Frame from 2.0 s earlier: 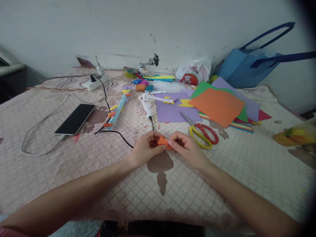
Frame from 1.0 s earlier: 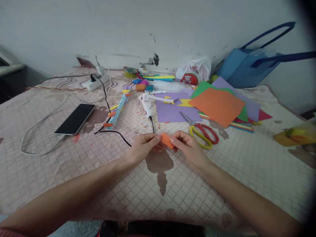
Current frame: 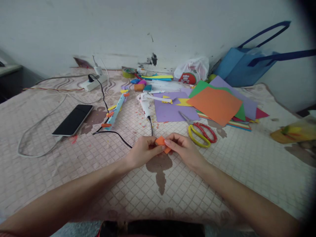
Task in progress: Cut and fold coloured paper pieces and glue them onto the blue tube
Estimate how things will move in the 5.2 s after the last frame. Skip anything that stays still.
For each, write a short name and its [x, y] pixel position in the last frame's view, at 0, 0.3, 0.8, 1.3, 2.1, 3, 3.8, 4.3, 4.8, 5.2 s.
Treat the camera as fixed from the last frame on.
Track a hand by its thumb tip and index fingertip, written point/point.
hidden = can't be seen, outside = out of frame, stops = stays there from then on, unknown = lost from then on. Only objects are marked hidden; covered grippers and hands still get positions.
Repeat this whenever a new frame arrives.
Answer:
left hand: [167, 147]/[165, 151] [169, 151]/[166, 155] [167, 149]/[164, 152] [165, 146]/[161, 150] [165, 147]/[162, 150] [165, 151]/[159, 156] [165, 142]/[168, 148] [165, 141]/[167, 148] stops
right hand: [166, 141]/[166, 146] [166, 141]/[168, 145] [167, 139]/[169, 144] [171, 137]/[170, 142] [168, 143]/[168, 143] [168, 138]/[169, 142] [168, 140]/[168, 142] [168, 140]/[166, 140] [169, 140]/[169, 139] [168, 141]/[170, 139]

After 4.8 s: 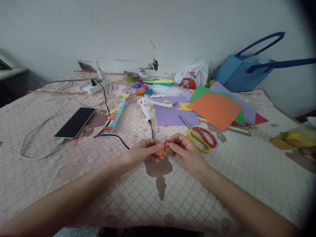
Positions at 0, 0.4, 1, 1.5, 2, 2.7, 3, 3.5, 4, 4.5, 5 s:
small orange paper piece: [162, 149] [163, 150] [165, 145] [163, 148] [163, 145] [165, 145] [165, 146] [164, 146] [161, 143] [160, 142] [159, 142]
left hand: [165, 145]/[166, 152] [167, 146]/[166, 152] [167, 150]/[165, 148] [162, 144]/[160, 139] [162, 145]/[157, 134] [162, 144]/[157, 142] [163, 147]/[158, 144] [163, 144]/[160, 145] [160, 142]/[157, 137] stops
right hand: [169, 144]/[169, 143] [169, 145]/[170, 143] [169, 145]/[171, 148] [170, 147]/[168, 141] [171, 144]/[171, 142] [170, 144]/[171, 143] [170, 144]/[171, 143] [168, 146]/[169, 145] [172, 146]/[167, 143] [172, 148]/[164, 144] [166, 152]/[166, 142]

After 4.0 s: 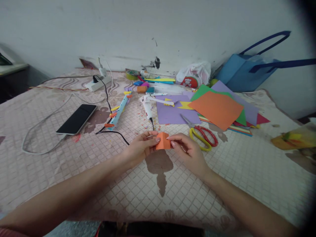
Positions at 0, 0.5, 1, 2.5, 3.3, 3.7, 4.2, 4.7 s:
right hand: [174, 143]/[168, 141] [174, 146]/[166, 142] [167, 149]/[168, 139] [169, 145]/[169, 140] stops

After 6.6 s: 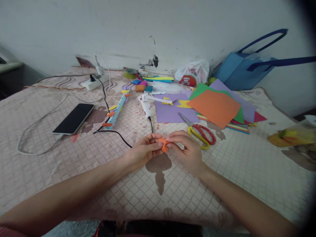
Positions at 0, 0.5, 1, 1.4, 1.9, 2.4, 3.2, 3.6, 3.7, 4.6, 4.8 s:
left hand: [163, 144]/[162, 138] [164, 145]/[162, 137] [164, 145]/[162, 139] [165, 145]/[164, 144] [166, 148]/[165, 147] [164, 145]/[165, 146] [166, 148]/[163, 147] [163, 146]/[162, 147] [163, 147]/[163, 147] [163, 142]/[160, 145] [162, 142]/[160, 146]
right hand: [169, 144]/[167, 142] [171, 142]/[168, 142] [170, 143]/[167, 143] [169, 145]/[165, 145] [169, 146]/[167, 148] stops

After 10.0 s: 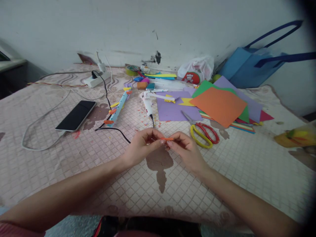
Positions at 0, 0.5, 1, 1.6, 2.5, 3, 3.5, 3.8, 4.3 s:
small orange paper piece: [167, 140] [165, 142] [165, 142] [166, 145] [165, 145] [167, 130] [167, 123] [168, 128] [172, 135]
scissors with red and yellow handles: [199, 128] [199, 128] [199, 128] [199, 128] [199, 128] [199, 128] [204, 127] [219, 117] [194, 127]
left hand: [167, 142]/[165, 142] [166, 144]/[163, 145] [166, 144]/[162, 146] [165, 142]/[162, 145] [167, 144]/[163, 147] [169, 128]/[162, 132] [167, 122]/[163, 127] [170, 127]/[165, 131] [172, 136]/[168, 138]
right hand: [168, 142]/[168, 144] [166, 144]/[167, 146] [167, 145]/[167, 146] [171, 139]/[167, 148] [167, 143]/[169, 149] [196, 130]/[202, 128] [199, 127]/[205, 130] [196, 124]/[198, 122] [174, 136]/[179, 134]

